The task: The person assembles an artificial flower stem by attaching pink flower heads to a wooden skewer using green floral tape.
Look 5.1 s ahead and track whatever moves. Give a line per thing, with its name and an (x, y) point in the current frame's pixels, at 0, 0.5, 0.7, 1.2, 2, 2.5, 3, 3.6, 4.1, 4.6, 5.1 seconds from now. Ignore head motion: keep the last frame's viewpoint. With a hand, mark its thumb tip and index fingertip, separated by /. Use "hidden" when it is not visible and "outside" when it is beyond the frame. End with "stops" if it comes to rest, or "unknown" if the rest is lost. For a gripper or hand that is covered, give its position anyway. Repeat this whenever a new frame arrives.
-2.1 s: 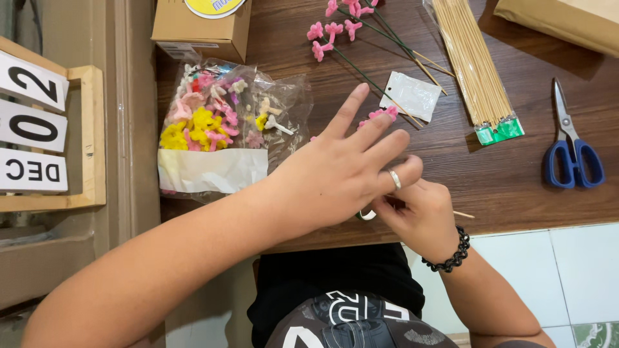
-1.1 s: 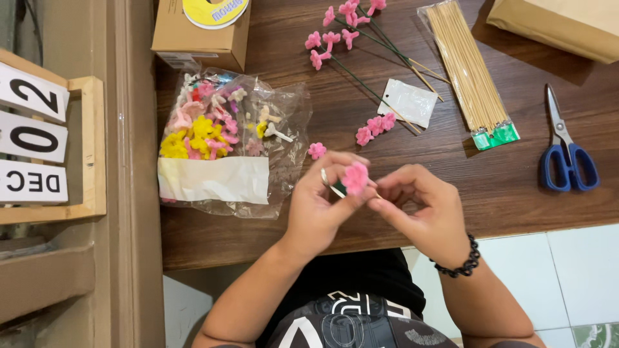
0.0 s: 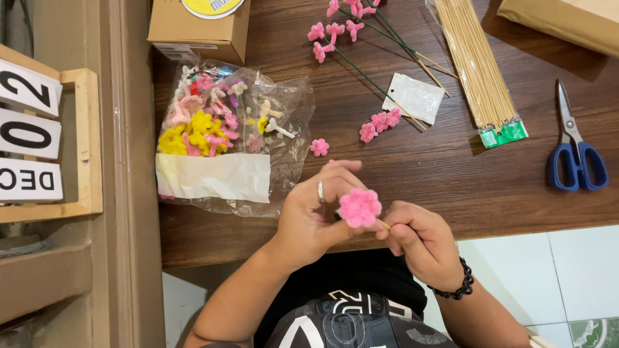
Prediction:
wooden skewer with pink flower tip: (380, 222) (381, 225) (382, 228) (380, 224) (387, 219) (393, 226) (374, 200) (382, 209) (385, 207) stops
roll of green floral tape: hidden (344, 217) (344, 219) (344, 224) (354, 213) (364, 217) (343, 203) (348, 208) (360, 206) (366, 213) hidden
left hand: (376, 224)/(367, 209) (379, 224)/(371, 216) (387, 235)/(377, 218) (386, 233)/(381, 220) (388, 220)/(376, 213) (393, 221)/(379, 215) (381, 201)/(367, 199) (384, 214)/(386, 204) (385, 210)/(385, 204) (385, 210)/(386, 195) (382, 213)/(384, 193)
right hand: (397, 226)/(381, 238) (396, 234)/(384, 232) (400, 238)/(384, 241) (397, 233)/(391, 230) (395, 220)/(396, 198) (396, 213)/(395, 215) (387, 213)/(387, 213) (399, 221)/(391, 227) (408, 214)/(405, 212) (406, 207)/(402, 210) (403, 210)/(396, 218)

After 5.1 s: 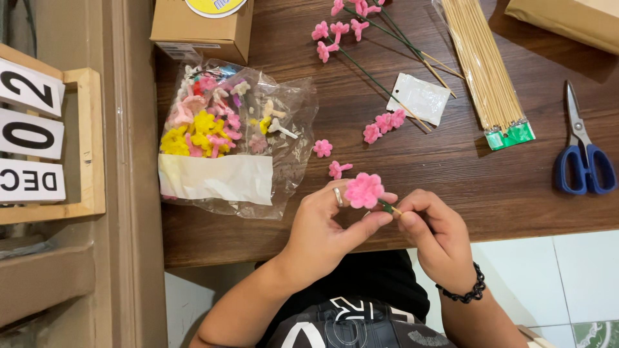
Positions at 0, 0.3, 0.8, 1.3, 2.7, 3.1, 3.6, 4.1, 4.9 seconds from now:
wooden skewer with pink flower tip: (390, 208) (386, 211) (393, 215) (388, 188) (381, 193) (370, 211) (374, 220) (378, 224) (370, 220)
roll of green floral tape: hidden hidden hidden hidden (367, 248) (453, 273) (434, 176) (407, 172) (407, 170)
left hand: (387, 217)/(389, 197) (372, 209)/(386, 198) (391, 218)/(395, 209) (380, 197)/(382, 186) (361, 183)/(365, 176) (356, 192)/(357, 187) (357, 184)/(351, 185) (363, 194)/(358, 194) (358, 197)/(356, 197)
right hand: (407, 213)/(400, 221) (399, 218)/(394, 221) (418, 214)/(407, 218) (350, 206)/(366, 188) (366, 273)/(358, 275) (478, 269)/(459, 317) (456, 187)/(433, 167) (377, 199)/(377, 166) (368, 191)/(369, 195)

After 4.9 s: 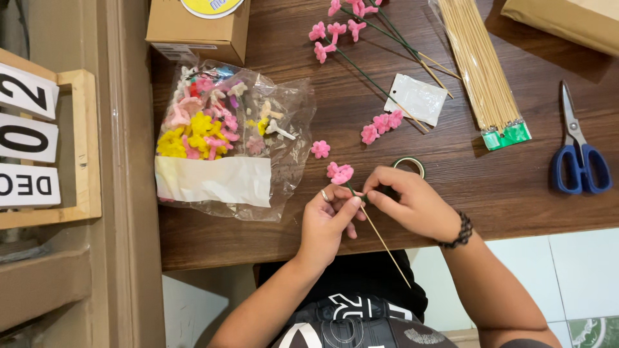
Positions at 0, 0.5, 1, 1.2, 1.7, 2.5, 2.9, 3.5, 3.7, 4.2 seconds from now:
wooden skewer with pink flower tip: (370, 222) (370, 225) (369, 226) (368, 224) (370, 220) (367, 220) (369, 226) (372, 229) (373, 233) (376, 237)
pink flower head: (382, 123) (382, 123) (380, 125) (394, 117) (367, 149) (377, 183) (371, 196) stops
left hand: (358, 199)/(356, 199) (351, 201)/(350, 200) (355, 207)/(355, 204) (355, 206)/(356, 204) (352, 201)/(353, 201) (350, 200)/(352, 198) (353, 207)/(352, 207) (359, 213)/(358, 213) stops
right hand: (369, 194)/(369, 197) (405, 154)/(407, 153) (384, 124)/(382, 119) (396, 118)/(397, 116) (377, 150)/(378, 139) (374, 202)/(368, 174) (370, 208)/(368, 191) (365, 203)/(368, 194) stops

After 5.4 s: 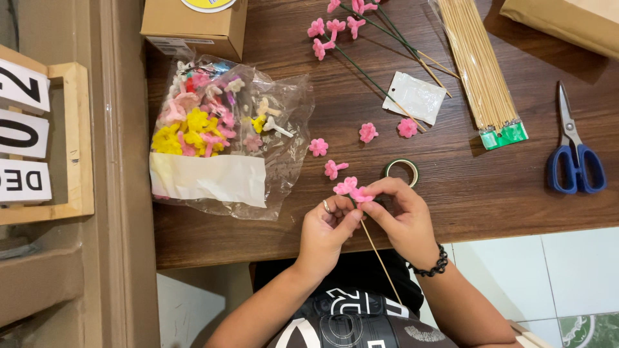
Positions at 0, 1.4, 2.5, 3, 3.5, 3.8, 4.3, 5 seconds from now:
wooden skewer with pink flower tip: (368, 236) (362, 213) (354, 211) (361, 219) (361, 242) (368, 223) (365, 212) (366, 208)
roll of green floral tape: (401, 174) (396, 208) (401, 218) (409, 216) (393, 228) (401, 219) (403, 220) (404, 212)
pink flower head: (362, 195) (375, 196) (369, 204) (376, 205) (367, 229) (360, 225) (356, 216) (358, 212)
left hand: (360, 212)/(357, 212) (370, 214)/(374, 214) (370, 211)/(366, 208) (379, 224)/(375, 216) (377, 249)/(372, 234) (375, 232)/(365, 224) (374, 224)/(359, 214) (374, 225)/(364, 205)
right hand: (363, 203)/(365, 191) (375, 210)/(380, 212) (379, 213)/(384, 211) (388, 217)/(388, 215) (375, 240)/(376, 236) (372, 225)/(376, 222) (377, 219)/(377, 218) (377, 213)/(379, 215)

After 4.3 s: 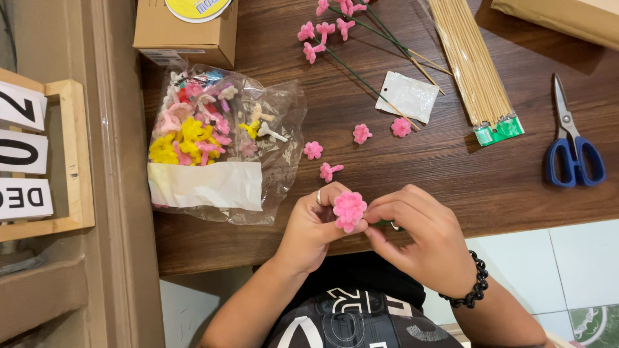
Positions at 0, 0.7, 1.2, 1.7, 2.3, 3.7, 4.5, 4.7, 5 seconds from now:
wooden skewer with pink flower tip: (357, 215) (358, 211) (355, 213) (321, 215) (305, 219) (358, 222) (356, 228) (355, 226) (354, 223)
roll of green floral tape: (392, 223) (393, 214) (384, 208) (394, 201) (424, 187) (438, 172) (438, 175) (435, 175) (429, 173)
pink flower head: (348, 219) (350, 215) (335, 204) (311, 184) (294, 179) (350, 193) (345, 197) (344, 195) (340, 190)
left hand: (366, 227)/(351, 217) (366, 227)/(356, 208) (353, 208)/(340, 215) (324, 200)/(314, 199) (307, 197)/(303, 195) (356, 203)/(353, 206) (355, 203)/(349, 208) (354, 203)/(349, 208) (350, 196)/(343, 203)
right hand: (369, 222)/(368, 221) (368, 216)/(370, 218) (354, 209)/(358, 206) (365, 207)/(369, 204) (393, 196)/(391, 183) (361, 235)/(353, 241) (405, 188)/(412, 168) (390, 194)/(391, 169) (355, 230)/(357, 213)

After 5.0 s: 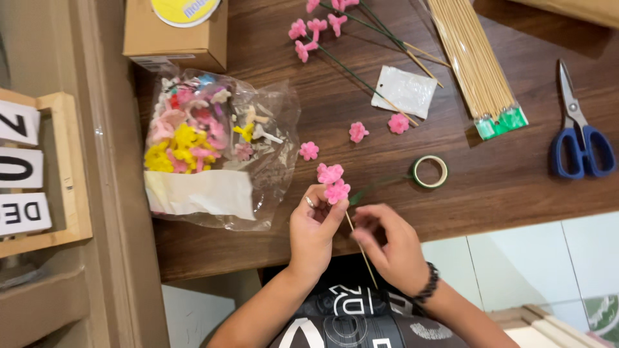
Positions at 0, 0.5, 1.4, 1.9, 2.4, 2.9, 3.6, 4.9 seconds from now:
pink flower head: (337, 191) (339, 198) (348, 190) (348, 188) (343, 185) (336, 201) (346, 203) (329, 205)
left hand: (347, 197)/(339, 204) (352, 207)/(349, 208) (352, 203)/(339, 202) (349, 205)/(342, 204) (356, 211)/(350, 205) (356, 210)/(348, 211) (355, 216)/(341, 219) (357, 216)/(350, 219)
right hand: (354, 231)/(355, 213) (358, 205)/(365, 203) (353, 236)/(357, 239) (355, 235)/(354, 245) (363, 232)/(359, 245) (362, 231)/(356, 249) (363, 240)/(362, 250) (360, 233)/(355, 250)

